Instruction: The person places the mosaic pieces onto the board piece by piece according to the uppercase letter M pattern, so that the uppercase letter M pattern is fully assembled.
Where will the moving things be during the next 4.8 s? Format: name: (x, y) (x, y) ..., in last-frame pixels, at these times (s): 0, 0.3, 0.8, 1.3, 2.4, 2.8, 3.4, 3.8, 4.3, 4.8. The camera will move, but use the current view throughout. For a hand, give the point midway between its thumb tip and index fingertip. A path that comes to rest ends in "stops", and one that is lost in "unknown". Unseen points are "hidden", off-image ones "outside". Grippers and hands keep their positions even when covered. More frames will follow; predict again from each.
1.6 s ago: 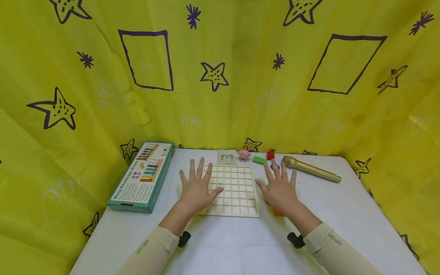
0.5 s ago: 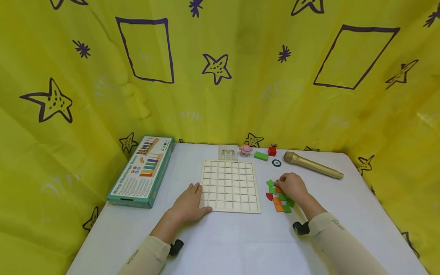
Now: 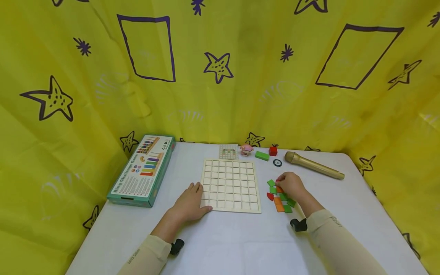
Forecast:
red quarter-circle mosaic piece: (278, 183) (278, 182) (275, 176) (258, 169) (224, 171) (217, 174) stops
right hand: (280, 184) (280, 184) (278, 177) (260, 169) (229, 170) (221, 172) (218, 173) (217, 174) (219, 173) (235, 169)

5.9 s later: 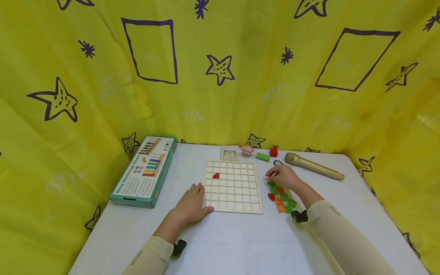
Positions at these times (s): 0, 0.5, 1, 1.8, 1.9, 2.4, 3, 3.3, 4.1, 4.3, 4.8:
green square mosaic piece: (272, 184) (272, 184) (272, 183) (272, 182) (272, 181) (262, 176) (247, 172) (241, 172) (227, 175) (225, 175) (223, 175)
right hand: (270, 178) (275, 183) (276, 184) (276, 181) (275, 181) (266, 174) (252, 171) (247, 171) (232, 173) (229, 174) (228, 175)

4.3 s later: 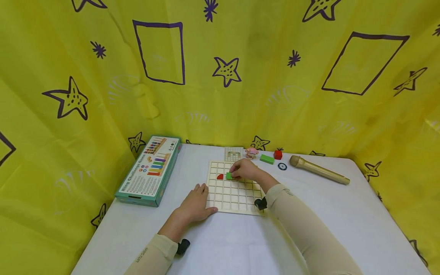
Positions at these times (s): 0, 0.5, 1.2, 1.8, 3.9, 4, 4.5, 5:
right hand: (233, 175) (232, 176) (232, 177) (235, 176) (286, 193) stops

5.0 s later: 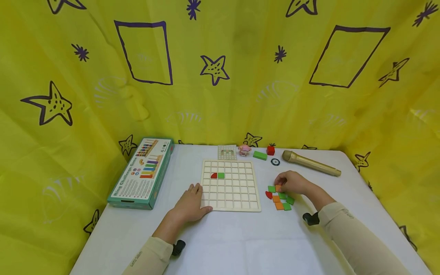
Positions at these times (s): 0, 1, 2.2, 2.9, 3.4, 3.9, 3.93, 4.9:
orange square mosaic piece: (278, 188) (271, 176) (241, 172) (231, 174) stops
right hand: (280, 188) (274, 176) (244, 171) (234, 172) (231, 174) (231, 176) (231, 176) (241, 174)

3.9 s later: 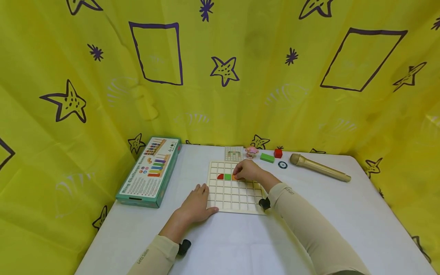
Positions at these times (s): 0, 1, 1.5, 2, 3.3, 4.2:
right hand: (237, 178) (248, 176) (261, 178) (273, 181) (281, 193) (281, 190)

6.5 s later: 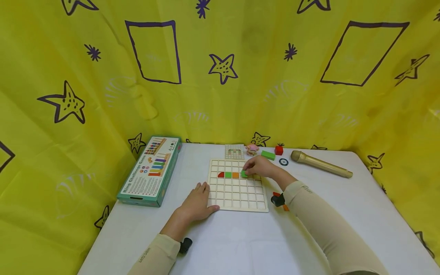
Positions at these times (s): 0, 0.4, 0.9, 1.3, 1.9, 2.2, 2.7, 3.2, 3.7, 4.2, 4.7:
red quarter-circle mosaic piece: (276, 194) (276, 194) (276, 194) (276, 194) (276, 194) (276, 194) (276, 194) (277, 195) (276, 195) (273, 188) (270, 178)
right hand: (247, 172) (246, 174) (246, 175) (246, 176) (253, 176) (261, 179) (271, 188) (277, 195) (277, 196) (274, 190) (274, 179)

